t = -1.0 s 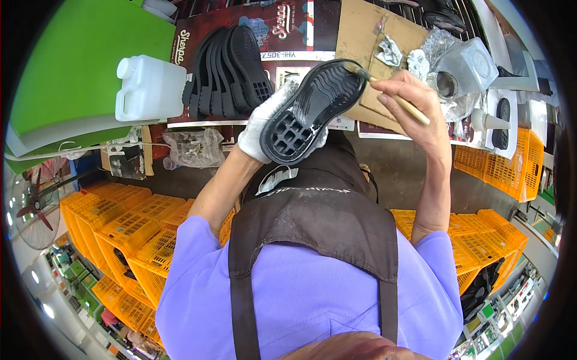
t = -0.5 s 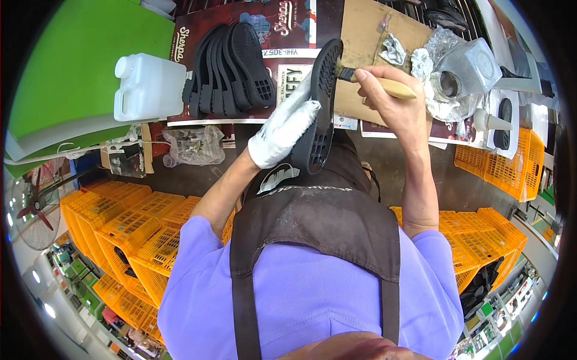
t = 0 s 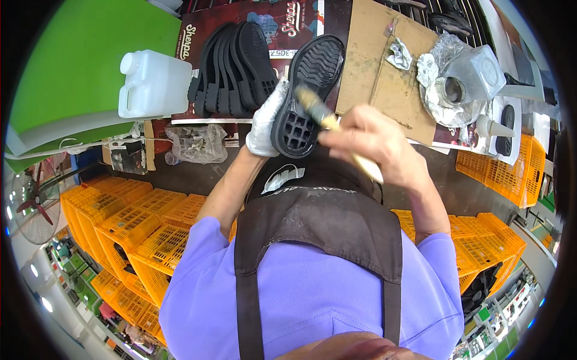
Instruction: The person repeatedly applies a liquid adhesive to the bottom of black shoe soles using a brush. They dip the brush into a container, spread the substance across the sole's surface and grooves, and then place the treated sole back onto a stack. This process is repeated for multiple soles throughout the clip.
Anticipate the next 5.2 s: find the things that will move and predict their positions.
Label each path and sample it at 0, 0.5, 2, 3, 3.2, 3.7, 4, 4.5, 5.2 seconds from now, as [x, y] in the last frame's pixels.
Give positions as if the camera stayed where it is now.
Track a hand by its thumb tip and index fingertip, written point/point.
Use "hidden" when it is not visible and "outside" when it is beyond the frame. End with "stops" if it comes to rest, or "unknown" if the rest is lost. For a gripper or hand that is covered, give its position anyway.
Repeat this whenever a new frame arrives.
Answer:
wooden-handled brush: [337, 131] [376, 83] [344, 118] [356, 123] [359, 117] [416, 98] [402, 110] [404, 121] [471, 105]
black shoe sole: [308, 95] [315, 106] [310, 101] [288, 73] [289, 71] hidden hidden hidden hidden
left hand: [279, 82]/[312, 77] [289, 91]/[322, 94] [272, 84]/[313, 90] [278, 76]/[279, 49] [273, 75]/[284, 57] unknown
right hand: [341, 152]/[331, 140] [367, 88]/[365, 79] [351, 133]/[336, 124] [349, 119]/[345, 117] [358, 112]/[352, 118] [429, 96]/[418, 96] [409, 103]/[398, 107] [413, 117]/[401, 115] [469, 95]/[466, 97]

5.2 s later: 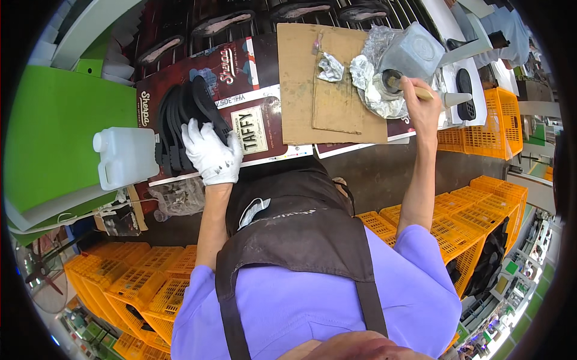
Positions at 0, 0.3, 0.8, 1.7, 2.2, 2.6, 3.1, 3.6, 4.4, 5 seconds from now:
wooden-handled brush: [411, 88] [403, 83] [416, 103] [420, 93] [311, 126] [277, 134] [334, 96] [281, 134] [276, 136] [286, 102]
black shoe sole: [209, 110] [207, 117] [196, 109] [224, 103] [244, 116] [252, 121] [247, 121] [265, 116] [277, 143] [266, 145]
left hand: [229, 135]/[210, 122] [212, 131]/[201, 131] [207, 134]/[203, 105] [263, 115]/[242, 77] [294, 121]/[263, 82] [299, 134]/[262, 92] [291, 129]/[279, 101] [288, 126]/[272, 97] [299, 175]/[304, 150] [259, 162]/[278, 138]
right hand: [405, 80]/[405, 83] [393, 75]/[396, 79] [410, 92]/[406, 97] [425, 90]/[420, 85] [313, 125]/[310, 117] [277, 136]/[275, 127] [335, 92]/[332, 89] [272, 134]/[274, 127] [266, 134]/[266, 129] [278, 100]/[276, 99]

